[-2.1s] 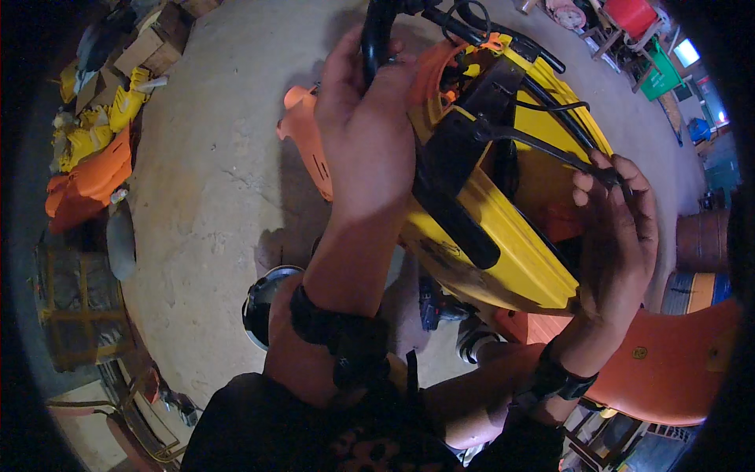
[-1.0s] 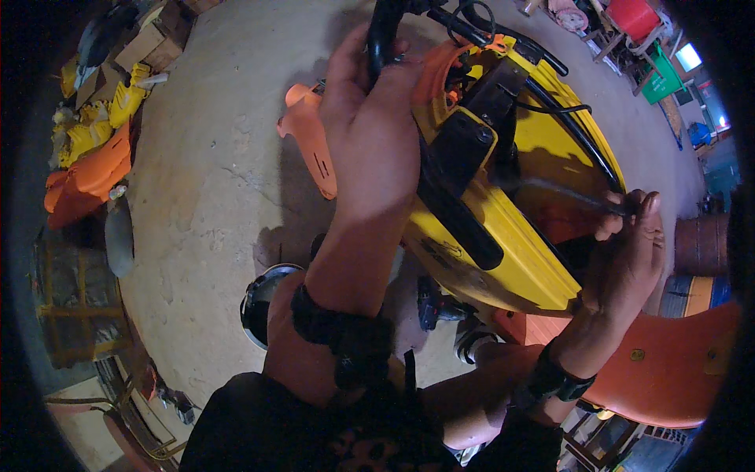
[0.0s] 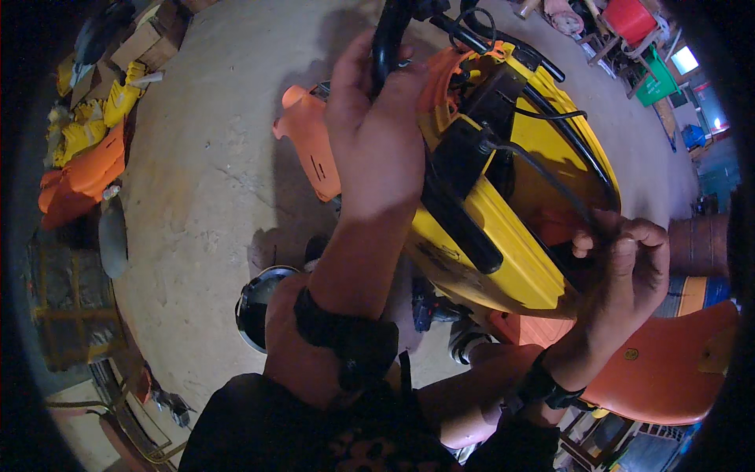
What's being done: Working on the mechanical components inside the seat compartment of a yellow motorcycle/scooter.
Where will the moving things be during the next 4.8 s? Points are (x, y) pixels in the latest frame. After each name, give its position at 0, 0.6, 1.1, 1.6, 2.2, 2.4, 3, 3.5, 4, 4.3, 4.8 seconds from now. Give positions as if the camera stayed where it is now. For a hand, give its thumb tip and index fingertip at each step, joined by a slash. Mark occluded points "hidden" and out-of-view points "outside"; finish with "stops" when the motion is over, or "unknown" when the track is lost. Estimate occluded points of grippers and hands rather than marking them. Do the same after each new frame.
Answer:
metal wrench: (550, 178) (543, 186) (548, 165) (573, 159) (549, 185) (543, 188) (501, 215) (538, 190) (553, 189) (577, 177) (574, 184)
small metal bolt: (487, 143) (483, 141) (485, 143) (485, 143) (484, 142) (483, 144) (485, 142) (483, 145) (483, 143) (477, 140) (467, 136)
left hand: (413, 62)/(392, 37) (406, 64)/(386, 35) (406, 64)/(388, 36) (410, 63)/(391, 36) (404, 64)/(383, 32) (406, 64)/(384, 34) (406, 64)/(387, 34) (405, 66)/(388, 40) (405, 66)/(381, 36) (494, 119)/(510, 70) (459, 133)/(479, 111)
right hand: (618, 235)/(622, 230) (605, 251)/(620, 241) (619, 209)/(620, 193) (638, 236)/(638, 224) (610, 267)/(620, 250) (595, 274)/(607, 256) (482, 335)/(500, 323) (582, 279)/(582, 257) (613, 223)/(613, 213) (631, 223)/(633, 212) (621, 219)/(621, 210)

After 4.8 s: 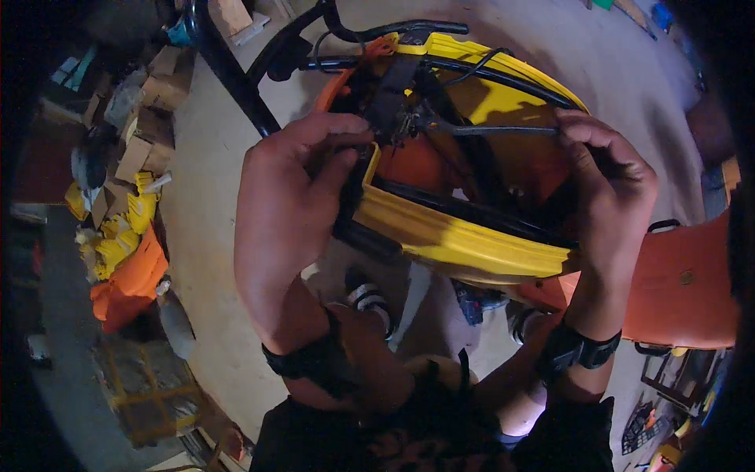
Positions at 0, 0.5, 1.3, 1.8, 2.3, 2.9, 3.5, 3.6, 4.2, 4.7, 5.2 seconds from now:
left hand: (349, 153)/(357, 124) (348, 155)/(344, 97) (357, 156)/(339, 89) (360, 155)/(345, 98) (350, 150)/(336, 104) (362, 148)/(339, 103) (358, 147)/(338, 108) (356, 151)/(339, 110) (355, 145)/(339, 111) (347, 156)/(341, 102) (356, 150)/(343, 101)

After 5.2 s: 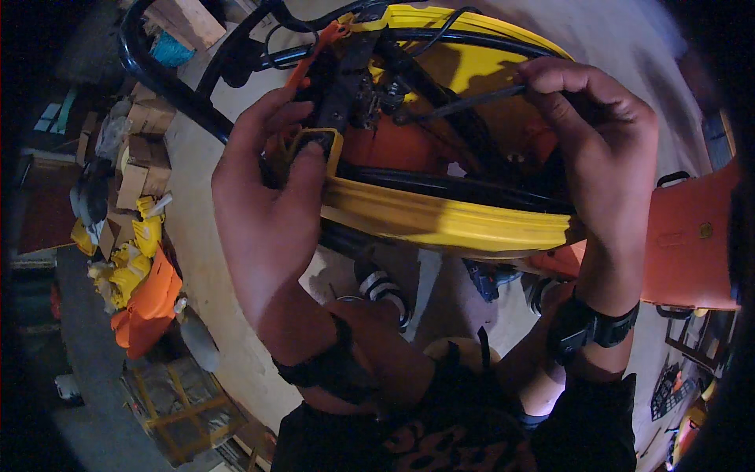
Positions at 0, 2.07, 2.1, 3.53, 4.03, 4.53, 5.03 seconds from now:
left hand: (317, 141)/(294, 94) (313, 143)/(301, 88) (315, 143)/(302, 88) (317, 147)/(281, 77) (315, 141)/(266, 81) (307, 138)/(263, 79) (318, 140)/(270, 79)

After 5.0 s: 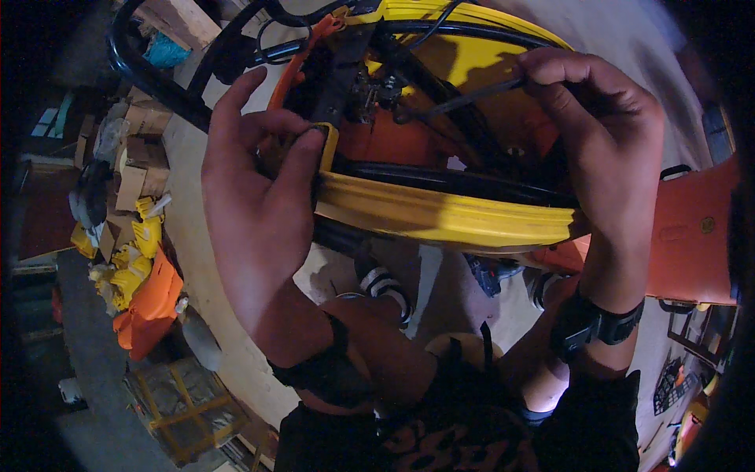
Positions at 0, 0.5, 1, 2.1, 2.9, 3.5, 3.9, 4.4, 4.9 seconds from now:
metal wrench: (467, 97) (465, 97) (464, 96) (463, 97) (472, 99) (505, 72) (537, 74) (578, 79) (616, 87)
small metal bolt: (317, 130) (315, 134) (312, 129) (284, 120) (271, 136) (253, 171) (325, 343) hidden hidden
left hand: (310, 136)/(259, 76) (298, 135)/(254, 72) (301, 136)/(268, 76) (289, 122)/(262, 96) (282, 141)/(254, 114) (262, 190)/(232, 168) (323, 342)/(318, 337) (267, 286)/(264, 280) (282, 183)/(239, 148)
right hand: (541, 79)/(531, 67) (541, 80)/(531, 65) (540, 79)/(530, 65) (539, 77)/(530, 66) (555, 81)/(544, 73) (577, 71)/(565, 56) (575, 58)/(563, 40) (586, 61)/(577, 47) (669, 68)/(666, 63)

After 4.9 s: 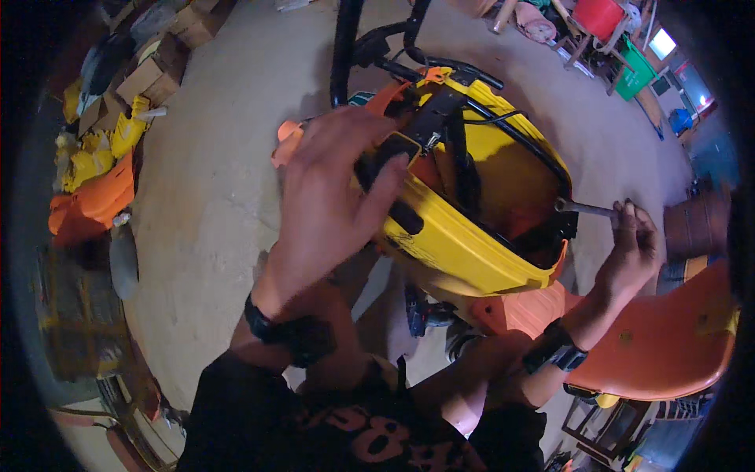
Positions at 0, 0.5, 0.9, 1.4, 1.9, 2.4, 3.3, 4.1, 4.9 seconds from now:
metal wrench: (587, 209) hidden hidden hidden hidden hidden hidden hidden (545, 289)
left hand: (389, 160)/(384, 121) (358, 149)/(351, 115) (366, 146)/(355, 111) (356, 141)/(345, 111) (351, 139)/(341, 109) (353, 137)/(344, 108) (356, 139)/(346, 112) (358, 138)/(347, 111) (457, 272)/(457, 237)
right hand: (630, 209)/(631, 206) (583, 306)/(593, 280) (582, 344)/(594, 316) (593, 357)/(604, 325) (597, 363)/(606, 328) (600, 378)/(611, 338) (595, 399)/(605, 352) (595, 400)/(603, 346) (664, 309)/(660, 252)

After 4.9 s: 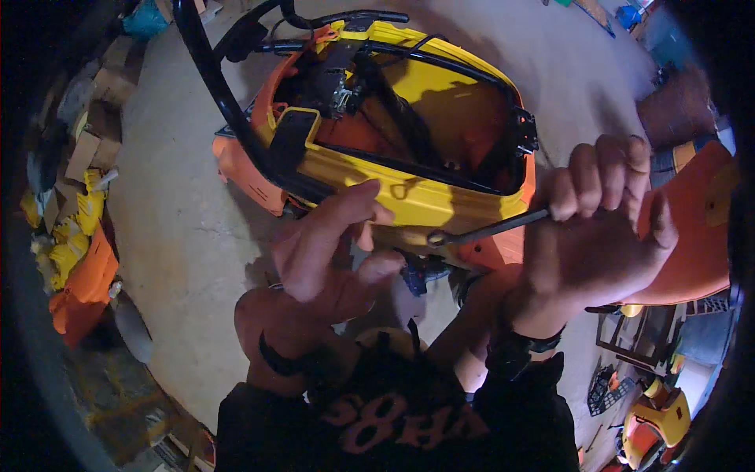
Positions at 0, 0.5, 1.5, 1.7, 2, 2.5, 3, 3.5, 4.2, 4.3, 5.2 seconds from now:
metal wrench: (501, 227) (359, 200) (400, 20) (408, 19) (405, 21) (407, 20) (408, 24) (413, 21) outside outside outside
left hand: (387, 238)/(372, 198) (304, 175)/(296, 159) (240, 108)/(246, 99) (240, 108)/(246, 95) (240, 110)/(248, 97) (240, 110)/(245, 96) (240, 110)/(244, 95) (241, 108)/(246, 99) stops
right hand: (670, 217)/(644, 142) (438, 184)/(448, 151) (438, 11)/(431, 16) (442, 10)/(439, 15) (439, 16)/(433, 22) (440, 11)/(436, 16) (443, 13)/(444, 21) (444, 17)/(445, 24) outside outside outside

